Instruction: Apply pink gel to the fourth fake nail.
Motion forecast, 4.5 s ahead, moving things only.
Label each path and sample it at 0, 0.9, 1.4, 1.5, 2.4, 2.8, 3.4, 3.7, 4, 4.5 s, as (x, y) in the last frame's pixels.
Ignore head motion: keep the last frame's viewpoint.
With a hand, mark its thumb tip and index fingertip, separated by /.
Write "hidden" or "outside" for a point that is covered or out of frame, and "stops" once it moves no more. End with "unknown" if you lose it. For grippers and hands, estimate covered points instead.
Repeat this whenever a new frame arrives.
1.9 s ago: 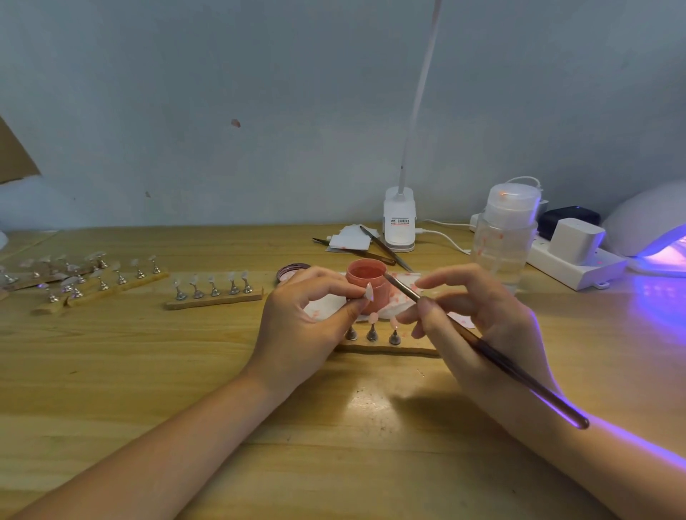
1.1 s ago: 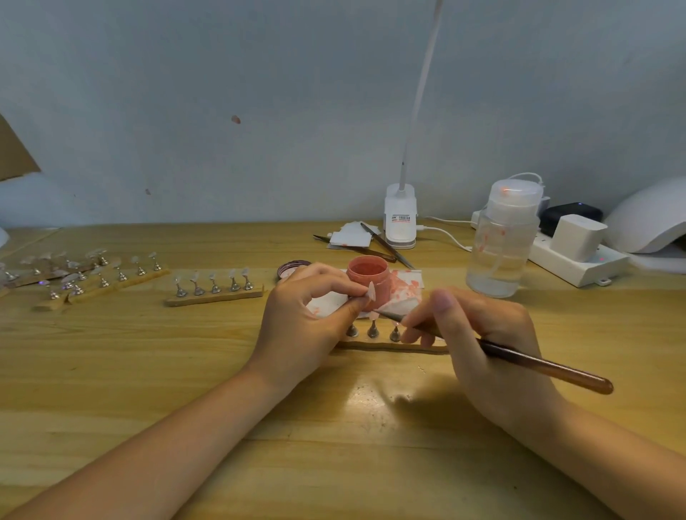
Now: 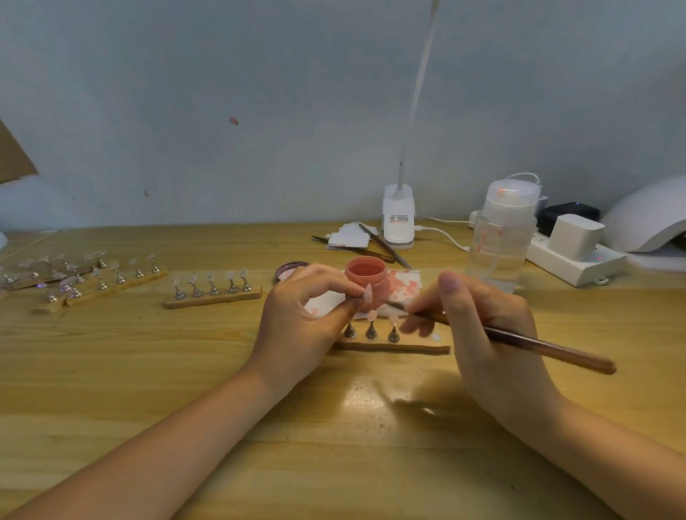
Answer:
brown nail brush: (497, 335) (476, 335) (476, 335) (482, 344) (504, 335) (442, 323) (499, 318) (492, 327) (521, 325) (483, 340)
wooden holder with pink nails: (391, 342) (391, 342) (391, 342) (391, 342) (391, 342) (391, 342) (391, 342) (393, 340) (394, 337) (391, 314)
pink fake nail on metal stand: (366, 297) (366, 294) (366, 293) (365, 293) (367, 292) (382, 306) (437, 318) (436, 329) (436, 327) (431, 300)
left hand: (366, 302)/(370, 285) (365, 301)/(369, 283) (363, 300)/(370, 285) (364, 300)/(368, 284) (368, 296)/(379, 269) (377, 310)/(390, 292) (384, 346)/(368, 285) (380, 348)/(366, 300) (373, 347)/(369, 306) (369, 329)/(355, 288)
right hand: (436, 272)/(399, 306) (421, 277)/(390, 308) (421, 277)/(390, 302) (417, 286)/(388, 321) (463, 263)/(415, 281) (366, 320)/(386, 283) (438, 318)/(439, 292) (435, 333)/(429, 309) (471, 283)/(431, 281) (450, 322)/(431, 300)

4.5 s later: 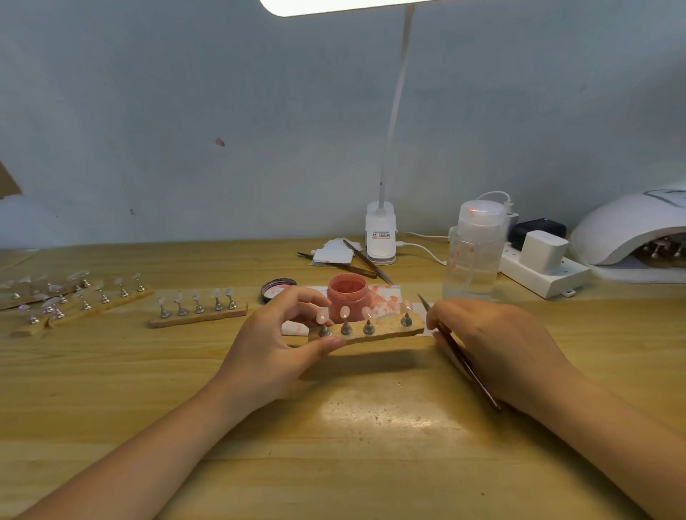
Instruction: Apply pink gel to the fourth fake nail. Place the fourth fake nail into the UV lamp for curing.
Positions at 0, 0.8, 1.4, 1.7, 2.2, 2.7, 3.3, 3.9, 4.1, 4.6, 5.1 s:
brown nail brush: (459, 353) (438, 342) stops
wooden holder with pink nails: (367, 331) (391, 322) outside outside outside outside outside (685, 263) outside (678, 267) outside
pink fake nail on metal stand: (406, 316) (427, 307) outside outside outside outside outside (682, 247) (683, 246) (680, 250) outside
wooden holder with painted nails: hidden (659, 259) (659, 259) (659, 259) (659, 259) (659, 259) (659, 259) (676, 260) outside outside outside
left hand: (348, 345)/(335, 306) (364, 339)/(346, 293) outside/(658, 228) outside (677, 282)/(664, 262) (671, 280)/(665, 261) (662, 281)/(647, 268) (658, 279)/(644, 267) (661, 278)/(647, 266) (672, 278)/(648, 260) outside/(681, 258)
right hand: (427, 336)/(409, 315) (538, 304)/(556, 334) (676, 282)/outside outside outside outside outside (652, 251)/(667, 256) (672, 253)/outside (661, 276)/(660, 295) (662, 271)/(666, 284)

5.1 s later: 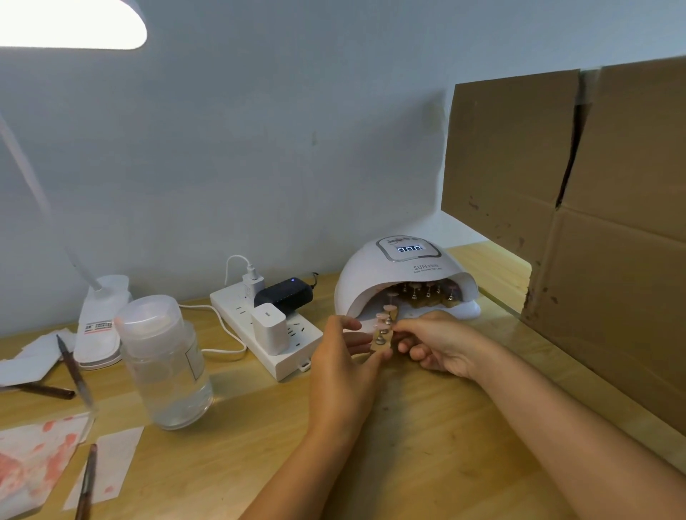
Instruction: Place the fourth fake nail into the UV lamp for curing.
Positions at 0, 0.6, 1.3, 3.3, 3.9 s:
wooden holder with pink nails: (384, 330) (393, 323) (390, 307) hidden hidden
left hand: (393, 349)/(369, 327) (397, 335)/(384, 320) (398, 331)/(391, 304) (295, 352)/(290, 359) outside
right hand: (384, 324)/(385, 339) (394, 305)/(398, 319) (396, 308)/(405, 308) (259, 192)/(213, 240) outside

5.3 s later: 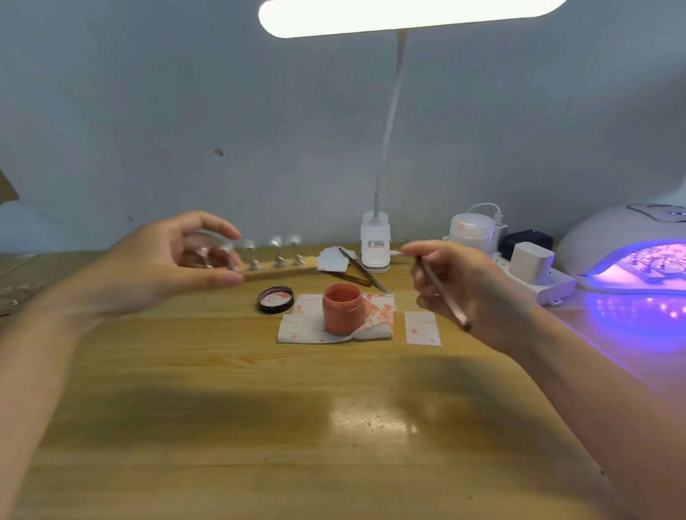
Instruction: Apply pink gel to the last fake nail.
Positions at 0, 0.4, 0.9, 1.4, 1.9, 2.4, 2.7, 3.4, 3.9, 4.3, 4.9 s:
brown nail brush: (441, 289) (473, 253) (438, 252) (374, 248) (375, 244) (399, 244) (410, 237) (439, 303) (414, 368) stops
wooden holder with clear nails: (257, 270) (362, 346) (361, 353) stops
small fake nail on metal stand: (206, 261) (321, 332) (322, 343) (322, 344) stops
clear fake nail on metal stand: (229, 258) (343, 332) (342, 341) stops
left hand: (237, 288)/(245, 239) (358, 352)/(347, 313) (355, 358)/(343, 324) (332, 350)/(337, 342) stops
right hand: (416, 255)/(399, 255) (441, 209)/(430, 238) (420, 205)/(399, 262) (328, 256)/(352, 271) (330, 234)/(359, 257) (368, 223)/(383, 251) (379, 218)/(391, 245) (412, 263)/(381, 283) (371, 319)/(344, 338) (374, 320)/(347, 351) (367, 322)/(343, 342)

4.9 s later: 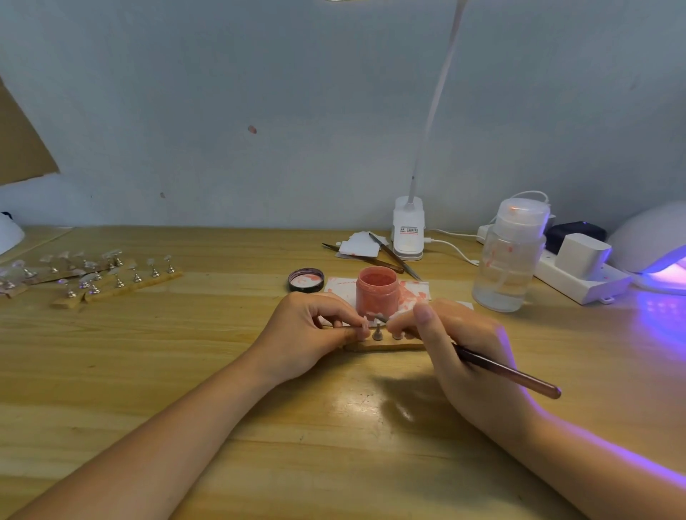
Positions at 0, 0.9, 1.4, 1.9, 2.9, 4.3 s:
brown nail brush: (463, 356) (459, 355) (456, 354) (478, 353) (455, 358) (455, 361)
left hand: (366, 334)/(374, 328) (367, 334)/(374, 327) (366, 333)/(372, 326) (365, 329)/(371, 323) (366, 333)/(363, 329) (363, 330)/(360, 328)
right hand: (416, 304)/(385, 325) (411, 307)/(383, 334) (411, 307)/(383, 330) (430, 300)/(398, 325) (411, 308)/(383, 337) (405, 312)/(382, 343)

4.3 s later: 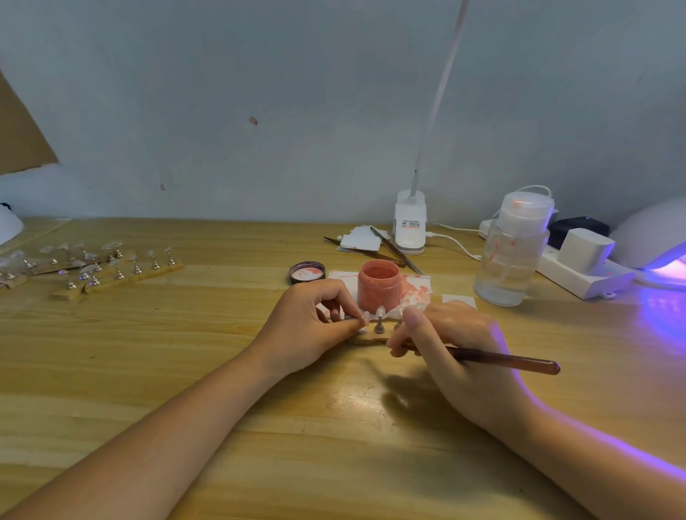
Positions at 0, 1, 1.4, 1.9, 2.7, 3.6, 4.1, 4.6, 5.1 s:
brown nail brush: (459, 354) (473, 350) (474, 348) (481, 336) (463, 327) (489, 322) (497, 272) (409, 232) (424, 219)
clear fake nail on metal stand: (379, 322) (379, 322) (379, 322) (379, 322) (379, 322) (382, 322) (376, 300) (365, 290) (361, 276)
left hand: (365, 323)/(362, 321) (370, 322)/(379, 304) (371, 323)/(380, 303) (367, 321)/(369, 316) (385, 335)/(368, 326) (389, 327)/(388, 325) (386, 306)/(387, 290) (377, 293)/(379, 284) (367, 282)/(374, 268)
right hand: (409, 304)/(385, 335) (423, 298)/(392, 331) (425, 294)/(393, 326) (435, 285)/(406, 310) (414, 281)/(401, 282) (440, 280)/(418, 283) (449, 236)/(433, 242) (358, 227)/(392, 251) (380, 199)/(404, 234)

